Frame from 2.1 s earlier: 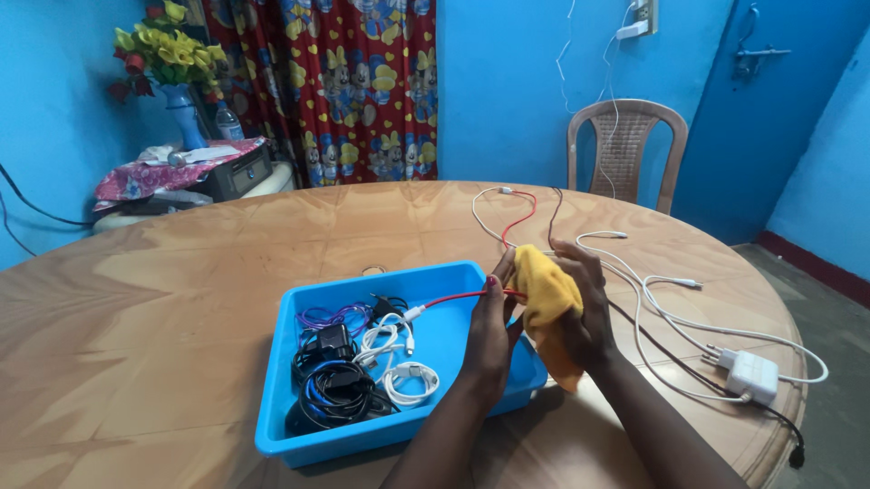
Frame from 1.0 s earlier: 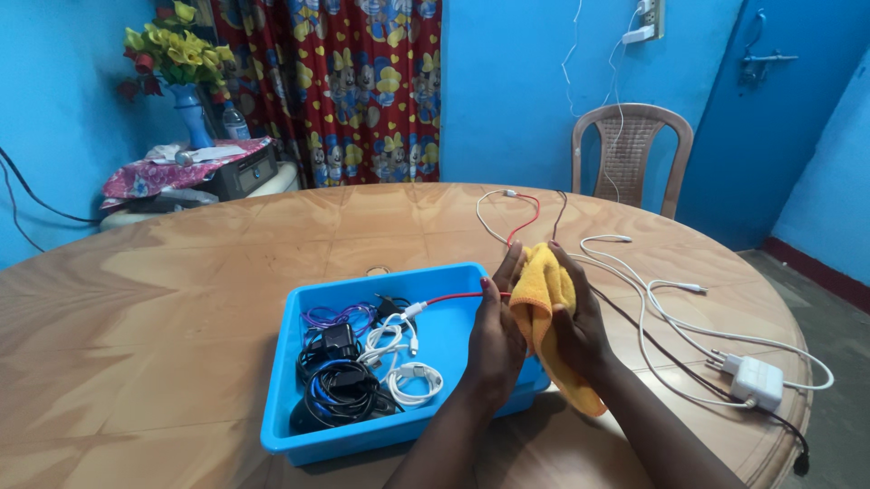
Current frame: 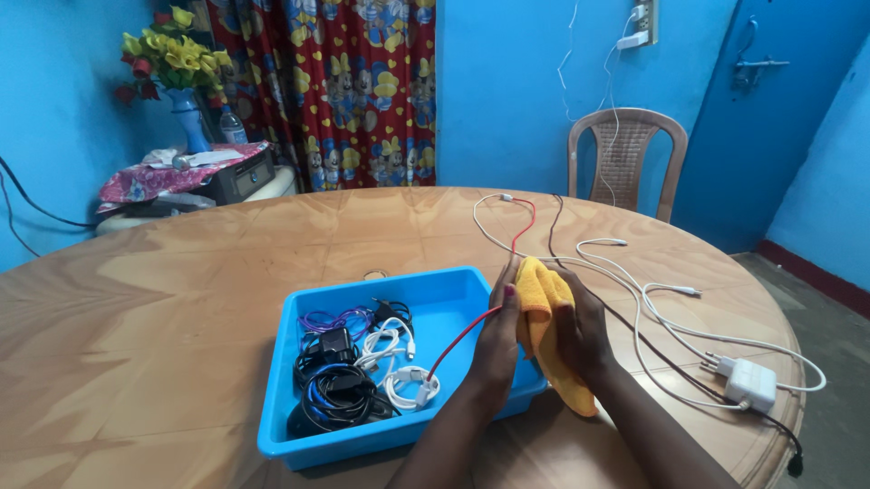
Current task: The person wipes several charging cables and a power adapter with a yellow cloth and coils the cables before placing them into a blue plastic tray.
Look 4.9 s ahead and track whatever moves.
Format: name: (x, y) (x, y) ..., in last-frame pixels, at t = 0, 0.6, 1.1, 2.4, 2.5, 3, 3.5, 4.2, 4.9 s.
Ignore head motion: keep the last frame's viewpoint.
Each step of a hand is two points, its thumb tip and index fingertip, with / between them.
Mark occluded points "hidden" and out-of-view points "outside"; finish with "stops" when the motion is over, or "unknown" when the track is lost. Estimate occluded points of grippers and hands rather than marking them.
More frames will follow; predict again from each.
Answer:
red charging cable: (492, 311) (483, 315) (482, 316) (491, 332) (491, 336) (497, 320) (494, 332) (485, 321) (475, 294)
yellow cloth: (544, 315) (542, 312) (542, 313) (566, 298) (564, 298) (573, 290) (569, 294) stops
left hand: (506, 285)/(520, 262) (492, 284)/(522, 259) (491, 283)/(522, 257) (517, 287)/(515, 265) (528, 295)/(530, 274) (465, 282)/(504, 267) (537, 302)/(554, 294) (541, 305)/(550, 291) (533, 298)/(532, 273)
right hand: (561, 303)/(547, 268) (566, 298)/(550, 267) (560, 298)/(550, 269) (588, 284)/(580, 264) (590, 290)/(581, 267) (596, 278)/(590, 264) (595, 281)/(582, 265) stops

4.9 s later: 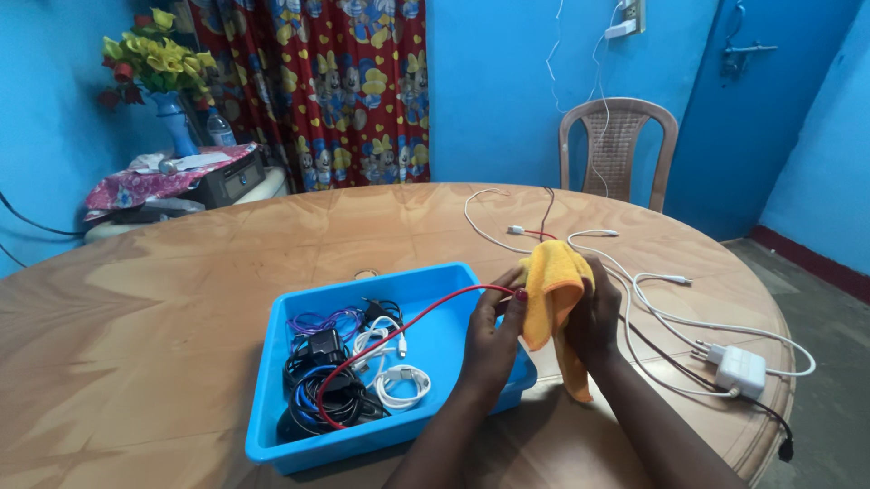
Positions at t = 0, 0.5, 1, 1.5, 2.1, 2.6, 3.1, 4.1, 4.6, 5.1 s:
red charging cable: (462, 291) (468, 328) (473, 314) (498, 152) outside outside outside (621, 71) (541, 78) (573, 154)
yellow cloth: (556, 289) (562, 293) (564, 306) (575, 283) (580, 284) (616, 253) (764, 126) (686, 245) (609, 345) (773, 345)
left hand: (520, 293)/(518, 267) (541, 308)/(557, 287) (541, 291)/(560, 273) (565, 127)/(604, 123) outside outside outside (640, 96)/(648, 87) (586, 128)/(586, 93) (534, 147)/(529, 124)
right hand: (584, 275)/(566, 260) (550, 286)/(561, 263) (540, 303)/(564, 266) (538, 293)/(580, 257) (552, 293)/(583, 265) (594, 261)/(627, 252) (707, 153)/(750, 146) (627, 264)/(662, 235) (606, 370)/(617, 315) (659, 216)/(615, 211)

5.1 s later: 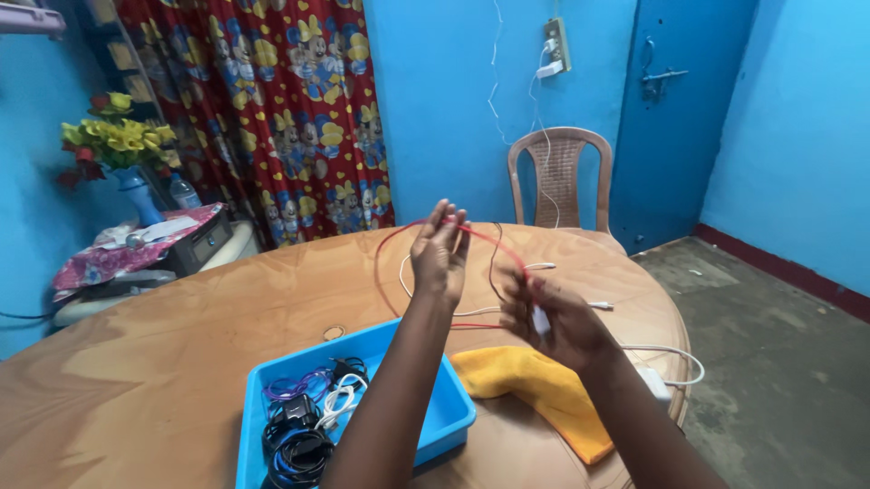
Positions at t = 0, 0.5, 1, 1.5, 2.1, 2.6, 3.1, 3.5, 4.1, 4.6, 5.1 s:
red charging cable: (476, 234) (503, 251) (495, 267) (496, 269) (541, 263) (572, 234) (561, 289) (589, 223) (563, 287) (552, 257) (516, 293)
left hand: (453, 222)/(448, 201) (454, 281)/(476, 261) (471, 220)/(493, 211) (512, 252)/(524, 237) (494, 204)/(522, 201) (474, 252)/(531, 236) (453, 235)/(534, 219) (477, 251)/(543, 238) (491, 227)/(530, 214) (515, 290)/(524, 275) (522, 288)/(507, 253)
right hand: (528, 287)/(498, 287) (556, 211)/(548, 188) (517, 275)/(503, 278) (652, 212)/(542, 218) (608, 219)/(535, 290) (695, 206)/(578, 199) (600, 227)/(556, 309) (709, 207)/(598, 210) (660, 235)/(558, 315) (614, 229)/(542, 223) (539, 274)/(508, 300)

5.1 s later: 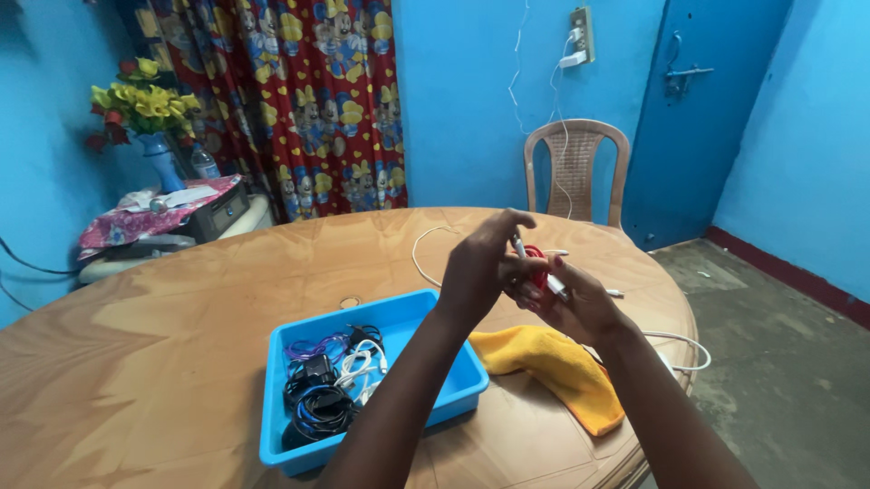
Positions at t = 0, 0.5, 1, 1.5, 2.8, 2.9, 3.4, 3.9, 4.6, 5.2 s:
red charging cable: (536, 268) (511, 275) (500, 276) (490, 269) (473, 274) (470, 273) (472, 277) (466, 293) (444, 311) (403, 329)
left hand: (543, 261)/(531, 228) (501, 255)/(506, 264) (482, 256)/(480, 265) (478, 253)/(468, 256) (462, 269)/(474, 271) (460, 267)/(471, 269) (464, 277)/(450, 263) (463, 271)/(451, 274) (434, 263)/(429, 291) (399, 310)/(393, 309)
right hand: (558, 251)/(526, 275) (525, 274)/(519, 291) (505, 257)/(517, 243) (496, 243)/(492, 231) (494, 254)/(481, 268) (490, 256)/(478, 265) (495, 256)/(479, 270) (473, 266)/(464, 279) (442, 304)/(445, 286) (399, 318)/(402, 309)

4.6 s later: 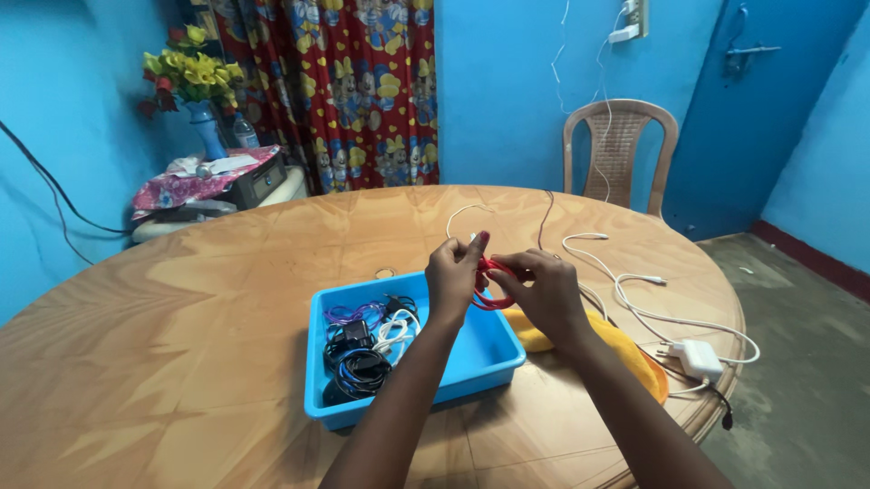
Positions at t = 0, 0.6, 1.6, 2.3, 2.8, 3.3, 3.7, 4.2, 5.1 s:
red charging cable: (492, 283) (446, 301) (438, 305) stops
yellow cloth: (612, 350) (612, 350) (612, 350) (612, 350) (612, 350) (591, 335) (598, 335) (560, 308) (545, 310)
left hand: (485, 234)/(478, 262) (441, 282)/(434, 281) (428, 301)/(423, 296) (462, 280)/(454, 265) (528, 373)/(530, 334) (525, 371)/(526, 344) (530, 378)/(528, 341) (589, 337)/(578, 301) (576, 349)/(565, 321)
right hand: (492, 274)/(496, 257) (442, 289)/(445, 281) (439, 323)/(433, 316) (477, 284)/(476, 266) (537, 341)/(534, 317) (530, 329)/(521, 315) (539, 321)/(538, 304) (570, 311)/(580, 284) (578, 308)/(570, 299)

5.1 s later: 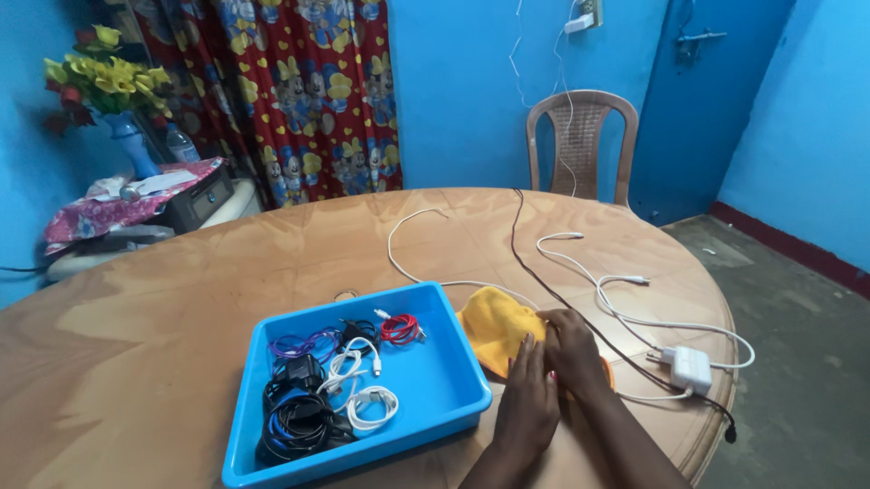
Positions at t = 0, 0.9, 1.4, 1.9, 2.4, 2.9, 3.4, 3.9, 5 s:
yellow cloth: (514, 333) (524, 343) (524, 343) (524, 343) (524, 343) (524, 343) (504, 341) (556, 357) (561, 330)
white power adapter with cable: (689, 369) (689, 369) (685, 351) (679, 327) (561, 286) (517, 300) (511, 318) (508, 324) (523, 338)
left hand: (552, 376)/(538, 343) (579, 395)/(548, 346) (674, 407)/(656, 353) (681, 383)/(659, 328) (560, 321)/(568, 299) (536, 322)/(526, 301) (542, 337)/(499, 306) (540, 343)/(505, 309) (560, 338)/(557, 313)
right hand: (552, 325)/(543, 315) (567, 332)/(574, 304) (670, 351)/(679, 328) (670, 320)/(674, 297) (569, 311)/(583, 267) (535, 346)/(562, 305) (525, 371)/(529, 328) (569, 331)/(571, 326) (545, 337)/(580, 315)

